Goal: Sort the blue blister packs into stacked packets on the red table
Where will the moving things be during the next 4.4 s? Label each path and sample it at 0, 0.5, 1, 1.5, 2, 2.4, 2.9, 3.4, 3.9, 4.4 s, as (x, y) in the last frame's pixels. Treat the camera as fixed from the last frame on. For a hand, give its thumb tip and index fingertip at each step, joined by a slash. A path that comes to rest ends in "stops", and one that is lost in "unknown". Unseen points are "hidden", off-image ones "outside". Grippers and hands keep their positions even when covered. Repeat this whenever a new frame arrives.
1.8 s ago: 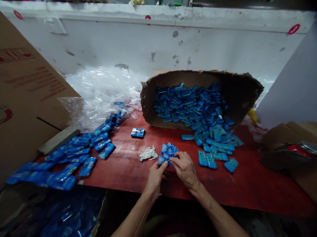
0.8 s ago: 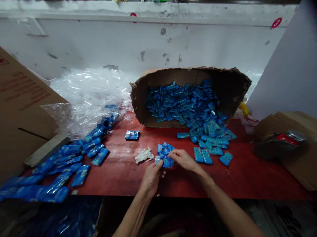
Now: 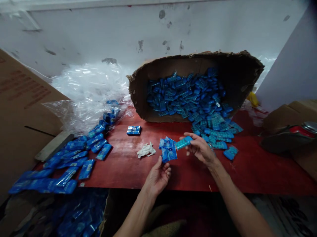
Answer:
blue printed wrapper sleeve: (168, 154) (167, 157) (167, 159) (169, 161) stops
teal blister pack: (184, 142) (180, 154) (175, 161) hidden hidden hidden hidden hidden hidden hidden
left hand: (162, 157)/(165, 162) (163, 157)/(166, 161) (165, 158)/(168, 160) (169, 163)/(173, 163) (171, 163)/(175, 162) (170, 162)/(175, 159) (172, 162)/(176, 160) (173, 164)/(177, 159) (171, 163)/(178, 162) (172, 168)/(178, 163)
right hand: (190, 141)/(184, 134) (187, 159)/(182, 146) (179, 169)/(175, 155) (180, 168)/(175, 149) (179, 171)/(174, 149) (177, 173)/(172, 149) (178, 173)/(173, 149) (176, 174)/(172, 150) (174, 174)/(173, 151) (175, 178)/(172, 152)

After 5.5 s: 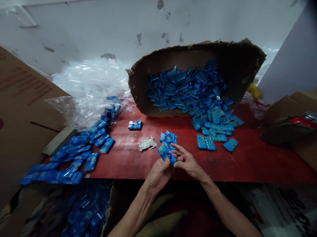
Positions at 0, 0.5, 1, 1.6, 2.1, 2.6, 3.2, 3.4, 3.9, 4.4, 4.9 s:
blue printed wrapper sleeve: (167, 155) (167, 156) (168, 158) (127, 155) (86, 173) stops
left hand: (170, 159)/(176, 157) (172, 160)/(176, 154) (173, 163)/(178, 155) (126, 156)/(131, 153) (161, 152)/(159, 149) (146, 158)/(146, 148) (131, 156)/(133, 149) (153, 150)/(151, 141) (144, 148)/(146, 144) (148, 157)/(149, 150) (164, 157)/(163, 154)
right hand: (174, 166)/(171, 144) (174, 168)/(171, 146) (176, 165)/(171, 148) (169, 157)/(164, 147) (169, 144)/(167, 143) (172, 147)/(172, 146) (170, 147)/(169, 146) (170, 146)/(168, 143) (148, 146)/(148, 147) (169, 148)/(167, 143) (168, 146)/(167, 144)

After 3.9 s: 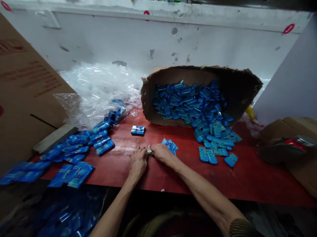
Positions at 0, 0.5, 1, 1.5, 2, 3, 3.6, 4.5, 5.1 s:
blue printed wrapper sleeve: (170, 159) (170, 159) (169, 159) (166, 161) (165, 164) (166, 163) (170, 164) (169, 167) (172, 172)
teal blister pack: (204, 154) (204, 154) (204, 154) (204, 154) (204, 154) (186, 160) (183, 171) (182, 173) (179, 177)
left hand: (147, 154)/(149, 151) (153, 164)/(154, 156) (169, 166)/(167, 163) (167, 162)/(167, 163) (167, 161)/(167, 164) (162, 163)/(165, 169) (164, 165)/(167, 169) (168, 165)/(171, 168) (171, 172)/(175, 170)
right hand: (152, 152)/(151, 154) (173, 157)/(171, 152) (172, 155)/(170, 153) (171, 162)/(169, 154) (170, 160)/(170, 166) (186, 163)/(183, 154) (182, 175)/(175, 166) (180, 177)/(175, 166) (183, 184)/(177, 157)

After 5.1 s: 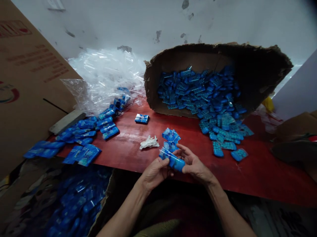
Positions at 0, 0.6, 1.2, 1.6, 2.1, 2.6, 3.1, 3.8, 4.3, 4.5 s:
blue printed wrapper sleeve: (171, 159) (170, 159) (111, 135) stops
teal blister pack: hidden hidden (204, 128) (204, 128) (204, 128) (204, 128) (204, 128) (197, 129) (189, 154) (186, 159)
left hand: (170, 160)/(175, 158) (173, 160)/(179, 156) (149, 151)/(151, 151) (165, 151)/(165, 151) (170, 149)/(167, 148) (170, 148)/(170, 151) (172, 149)/(172, 151) (167, 151)/(167, 156) stops
right hand: (181, 172)/(177, 146) (175, 166)/(174, 146) (173, 145)/(172, 141) (173, 145)/(172, 143) (174, 147)/(171, 148) (170, 148)/(170, 150) (174, 149)/(173, 154) (196, 133)/(194, 132) (191, 151)/(187, 148) (187, 158)/(182, 154)

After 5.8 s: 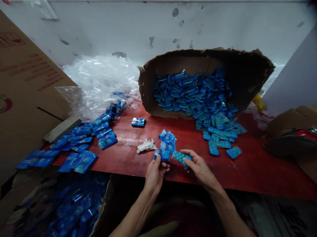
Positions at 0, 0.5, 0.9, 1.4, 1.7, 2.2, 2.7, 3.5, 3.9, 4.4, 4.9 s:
blue printed wrapper sleeve: (162, 155) (163, 156) (163, 155) (164, 156) (165, 156) (166, 154) (166, 150) (167, 148) (168, 148) (168, 149) (169, 151)
teal blister pack: (181, 158) (180, 160) (180, 161) (180, 163) (181, 162) (182, 162) (183, 156) (183, 151) (182, 151) (184, 153) (182, 155)
left hand: (161, 156)/(162, 162) (161, 156)/(163, 162) (161, 156)/(163, 161) (162, 157)/(164, 159) (164, 156)/(165, 159) (165, 154)/(166, 157) (165, 151)/(166, 152) (167, 148)/(168, 151) (167, 148)/(168, 151) (167, 149)/(169, 149) (171, 150)/(171, 153)

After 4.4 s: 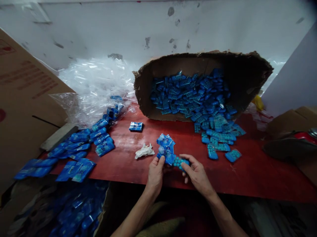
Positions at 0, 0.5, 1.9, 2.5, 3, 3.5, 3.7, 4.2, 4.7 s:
blue printed wrapper sleeve: (166, 157) (167, 158) (170, 161) (171, 160) (172, 164) (172, 162) (146, 155) (97, 166) (97, 166)
teal blister pack: (181, 163) (178, 165) (177, 168) (179, 166) hidden hidden hidden hidden hidden
left hand: (165, 157)/(167, 156) (168, 158)/(169, 159) (171, 161)/(176, 159) (174, 162)/(179, 160) (176, 163)/(182, 161) (178, 163)/(181, 158) (146, 153)/(152, 153) (141, 155)/(135, 147) (144, 152)/(147, 148)
right hand: (181, 163)/(179, 157) (180, 169)/(175, 159) (176, 175)/(174, 152) (181, 171)/(175, 153) (181, 170)/(177, 152) (185, 172)/(176, 153) (181, 162)/(177, 153) (171, 163)/(168, 157) (173, 164)/(170, 159)

